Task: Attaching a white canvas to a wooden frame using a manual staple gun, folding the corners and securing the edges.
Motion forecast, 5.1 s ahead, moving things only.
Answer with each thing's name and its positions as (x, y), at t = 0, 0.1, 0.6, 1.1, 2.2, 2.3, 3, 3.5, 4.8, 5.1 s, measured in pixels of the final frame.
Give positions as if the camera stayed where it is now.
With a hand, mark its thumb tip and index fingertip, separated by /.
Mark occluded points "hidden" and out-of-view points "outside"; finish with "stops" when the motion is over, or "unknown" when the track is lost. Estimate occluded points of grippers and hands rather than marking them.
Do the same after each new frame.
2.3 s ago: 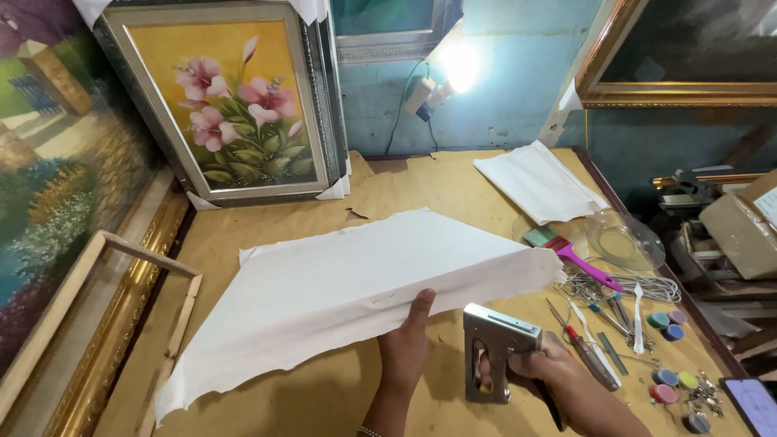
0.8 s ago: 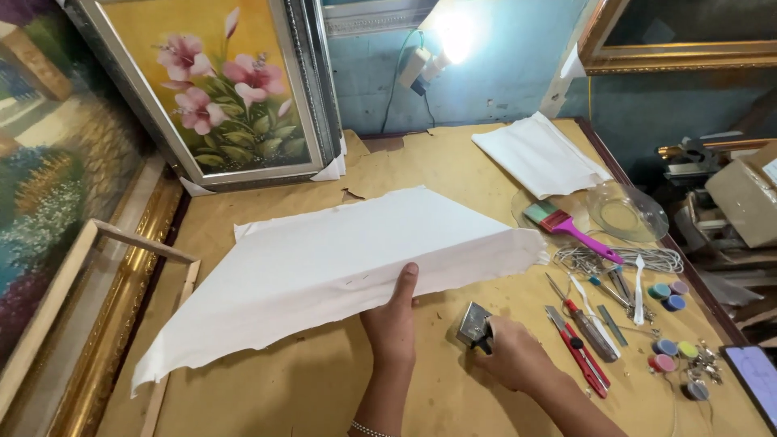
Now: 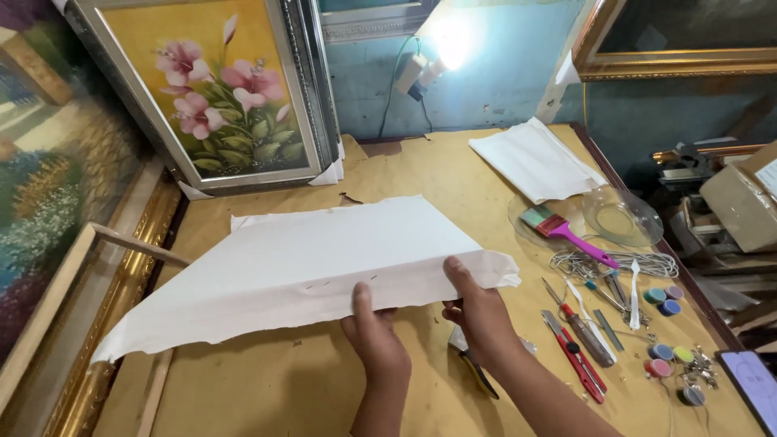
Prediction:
white canvas on wooden frame: (325, 267) (322, 270) (317, 271) (321, 265) (316, 278) (315, 276) (319, 276) (307, 272) (291, 273) (300, 274)
metal staple gun: (469, 352) (469, 352) (469, 352) (469, 352) (476, 339) (481, 341) (462, 285) (485, 337) (470, 356) (470, 356)
left hand: (361, 287)/(360, 281) (389, 314)/(398, 321) (422, 289)/(419, 271) (437, 293)/(425, 269) (420, 271)/(400, 252) (419, 270)/(398, 250) (426, 267)/(413, 248) (410, 261)/(390, 248) (399, 257)/(389, 262) (437, 270)/(446, 279)
right hand: (449, 261)/(444, 268) (444, 264)/(440, 275) (439, 266)/(438, 275) (442, 282)/(438, 261) (467, 356)/(479, 357) (481, 360)/(478, 356) (461, 281)/(458, 304) (497, 278)/(480, 340) (417, 279)/(427, 282) (414, 285)/(443, 299)

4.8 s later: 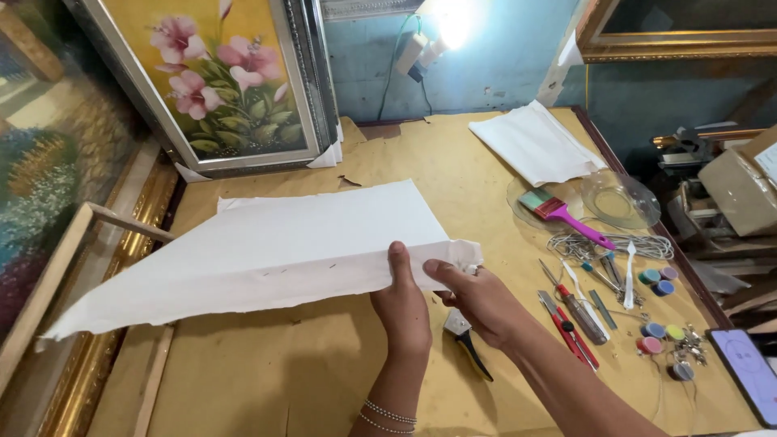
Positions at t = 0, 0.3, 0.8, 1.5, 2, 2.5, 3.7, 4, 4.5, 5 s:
white canvas on wooden frame: (289, 251) (297, 253) (307, 252) (301, 251) (296, 244) (299, 248) (295, 238) (289, 238) (282, 240) (282, 240)
metal staple gun: (465, 333) (465, 333) (476, 329) (486, 278) (493, 291) (477, 319) (483, 334) stops
screwdriver with red and clear handle: (573, 302) (573, 302) (573, 302) (573, 302) (573, 302) (573, 302) (592, 252) (576, 239) (540, 209) (507, 220)
left hand: (397, 235)/(386, 242) (435, 248)/(443, 258) (447, 251)/(429, 239) (447, 249)/(425, 230) (436, 240)/(411, 228) (442, 250)/(414, 233) (435, 212)/(425, 217) (431, 209)/(422, 216) (440, 214)/(432, 223) (438, 214)/(427, 217)
right hand: (415, 257)/(425, 262) (411, 264)/(440, 279) (465, 364)/(490, 333) (471, 292)/(493, 303) (498, 241)/(477, 282) (475, 347)/(484, 342) (549, 233)/(570, 222) (537, 222)/(553, 213) (510, 202)/(517, 200) (479, 220)/(494, 211)

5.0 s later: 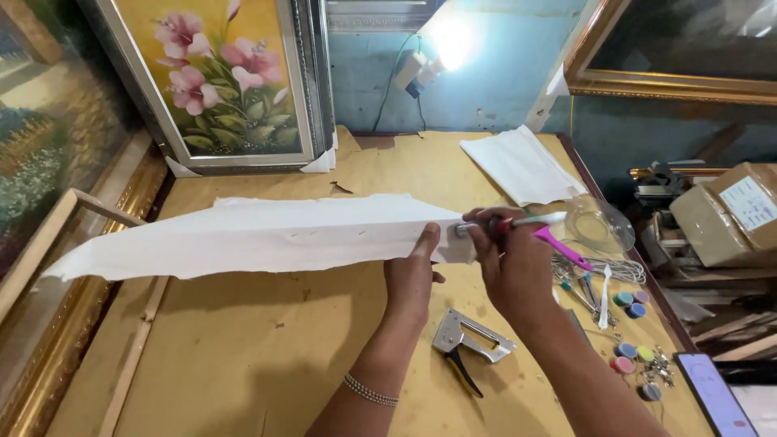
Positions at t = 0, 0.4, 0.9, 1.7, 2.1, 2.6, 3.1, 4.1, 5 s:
white canvas on wooden frame: (279, 233) (283, 234) (290, 242) (320, 240) (316, 238) (297, 236) (301, 242) (309, 238) (316, 230)
metal staple gun: (469, 341) (469, 341) (469, 341) (469, 341) (469, 341) (469, 341) (469, 341) (469, 341) (474, 295)
screwdriver with red and clear handle: (500, 225) (506, 239) (519, 287) (526, 300) stops
left hand: (434, 217)/(422, 220) (431, 219)/(419, 223) (441, 234)/(408, 234) (435, 255)/(409, 233) (431, 253)/(408, 232) (428, 250)/(401, 229) (440, 239)/(406, 224) (435, 241)/(416, 236) (415, 242)/(378, 223)
right hand: (473, 225)/(487, 217) (491, 236)/(512, 227) (503, 287)/(516, 289) (464, 265)/(472, 263) (451, 259)/(448, 248) (445, 255)/(451, 255) (450, 254)/(453, 242) (444, 289)/(441, 277) (493, 310)/(457, 297)

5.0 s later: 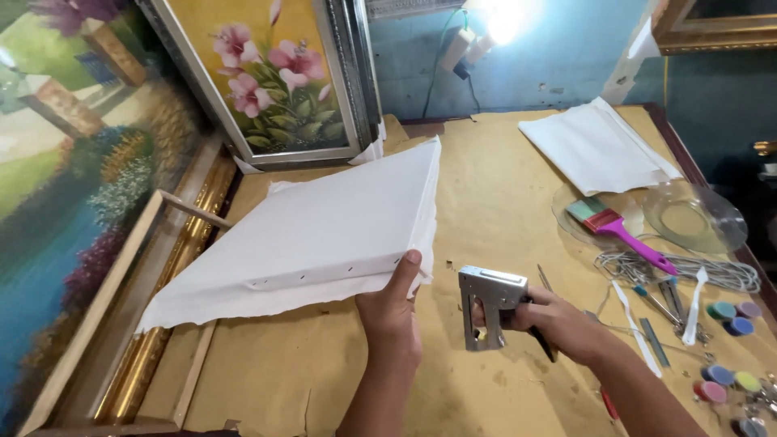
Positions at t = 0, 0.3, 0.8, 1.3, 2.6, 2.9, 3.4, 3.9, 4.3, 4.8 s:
white canvas on wooden frame: (318, 237) (326, 230) (335, 228) (335, 232) (383, 245) (403, 245) (404, 243) (402, 233) (407, 251) (399, 246)
metal staple gun: (493, 303) (465, 281) (458, 279) (471, 280) hidden (501, 335) (501, 335) (501, 335) (501, 335) (487, 329)
left hand: (413, 251)/(386, 227) (406, 254)/(389, 233) (392, 252)/(383, 242) (405, 246)/(408, 238) (529, 267)/(532, 271) (431, 306)/(436, 305) (433, 289)/(431, 281) (415, 292)/(403, 278) (417, 278)/(396, 262) (405, 265)/(378, 244)
right hand: (516, 322)/(480, 303) (473, 260)/(449, 264) (461, 251)/(451, 261) (468, 250)/(458, 283) (441, 305)/(446, 274) (482, 237)/(477, 230) (429, 255)/(429, 256) (411, 278)/(419, 253) (413, 284)/(403, 278) (484, 380)/(506, 325)

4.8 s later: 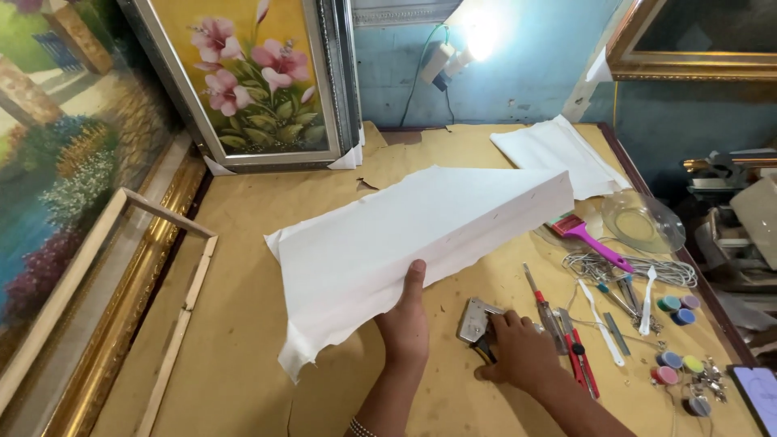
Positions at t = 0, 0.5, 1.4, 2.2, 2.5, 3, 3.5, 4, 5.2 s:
white canvas on wooden frame: (407, 245) (405, 242) (404, 237) (417, 237) (417, 223) (418, 209) (419, 232) (419, 226) (419, 223)
metal staple gun: (481, 328) (494, 289) (478, 312) (472, 341) (472, 341) (472, 341) (472, 341) (471, 329) (461, 321)
left hand: (417, 263)/(382, 245) (423, 264)/(398, 249) (425, 254)/(409, 245) (454, 283)/(451, 264) (407, 332)/(417, 328) (396, 306)/(400, 291) (408, 259)/(422, 291) (418, 265)/(415, 323) (409, 262)/(413, 289)
right hand: (477, 378)/(495, 325) (511, 296)/(488, 284) (496, 264)/(466, 294) (466, 236)/(459, 232) (430, 237)/(436, 252) (418, 268)/(424, 269) (407, 290)/(450, 302) (471, 360)/(496, 336) (474, 275)/(467, 323)

